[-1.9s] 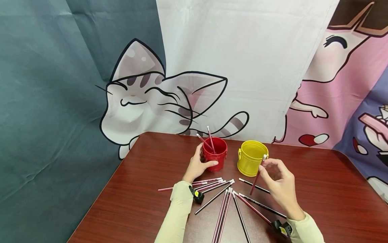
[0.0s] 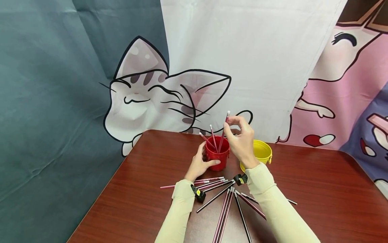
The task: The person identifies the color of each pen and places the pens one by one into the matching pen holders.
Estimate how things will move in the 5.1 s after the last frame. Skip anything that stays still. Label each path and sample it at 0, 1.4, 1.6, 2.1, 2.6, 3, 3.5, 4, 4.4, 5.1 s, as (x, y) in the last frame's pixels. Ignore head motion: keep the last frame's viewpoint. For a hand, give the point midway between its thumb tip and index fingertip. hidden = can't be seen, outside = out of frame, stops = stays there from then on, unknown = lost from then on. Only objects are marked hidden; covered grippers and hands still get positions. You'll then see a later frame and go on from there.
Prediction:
red pencil with white eraser: (223, 134) (217, 146) (217, 145) (216, 141) stops
red pencil with white eraser: (258, 212) (258, 212) (258, 212) (258, 212) (258, 212) (258, 212) (258, 212) (258, 212) (245, 200) (258, 207)
right hand: (226, 123) (217, 145) (219, 147) (231, 159) (246, 177) (246, 191) (247, 201) (248, 205) (249, 205) (246, 195)

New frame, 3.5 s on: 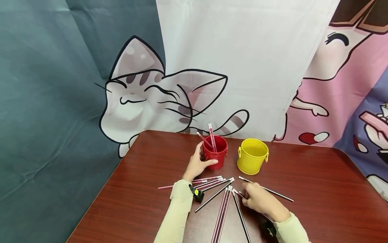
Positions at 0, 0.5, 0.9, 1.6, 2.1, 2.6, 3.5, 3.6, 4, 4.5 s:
red pencil with white eraser: (239, 194) (239, 194) (243, 198) (255, 204) (251, 193) (248, 178) (242, 168) (240, 166) (236, 152) (225, 135)
right hand: (245, 199) (246, 203) (246, 204) (244, 193) (248, 179) (251, 172) (245, 163) (243, 160) (238, 145) (227, 127)

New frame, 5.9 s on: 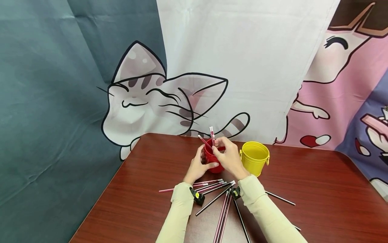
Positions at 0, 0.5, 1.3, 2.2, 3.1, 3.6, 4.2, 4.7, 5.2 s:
red pencil with white eraser: (226, 217) (226, 217) (226, 217) (226, 217) (225, 221) (226, 221) (226, 221) (228, 213) (229, 204)
right hand: (213, 146) (213, 150) (227, 185) (232, 204) (229, 203) (228, 202) (229, 200) (228, 195) (230, 186)

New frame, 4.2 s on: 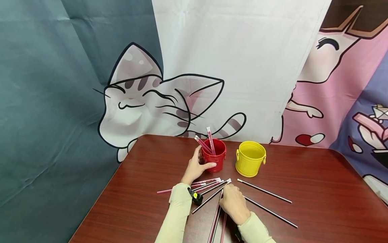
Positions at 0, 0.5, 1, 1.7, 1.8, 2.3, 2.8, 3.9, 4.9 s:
red pencil with white eraser: (224, 220) (226, 212) (227, 203) (227, 185) (226, 184) (227, 180) (229, 154) (214, 137) (213, 147)
right hand: (227, 199) (226, 195) (227, 185) (228, 176) (228, 176) (229, 172) (229, 146) (214, 133) (212, 148)

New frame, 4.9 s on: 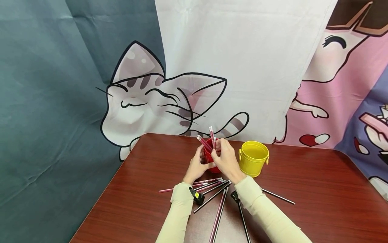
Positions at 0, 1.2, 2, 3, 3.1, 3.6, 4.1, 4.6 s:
right hand: (214, 148) (215, 175) (222, 196) (220, 194) (220, 194) (220, 194) (220, 194) (221, 191)

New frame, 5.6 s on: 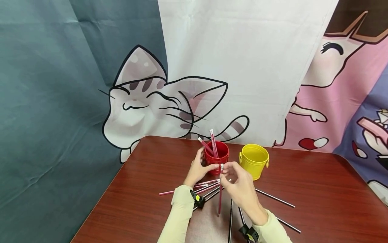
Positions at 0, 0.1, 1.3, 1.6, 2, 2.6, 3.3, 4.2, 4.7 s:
red pencil with white eraser: (221, 190) (222, 185) (224, 143) (223, 135) (221, 133) (218, 139) (216, 146) (217, 148) (213, 144)
right hand: (222, 174) (223, 172) (226, 132) (225, 121) (223, 118) (219, 128) (217, 143) (217, 150) (217, 162)

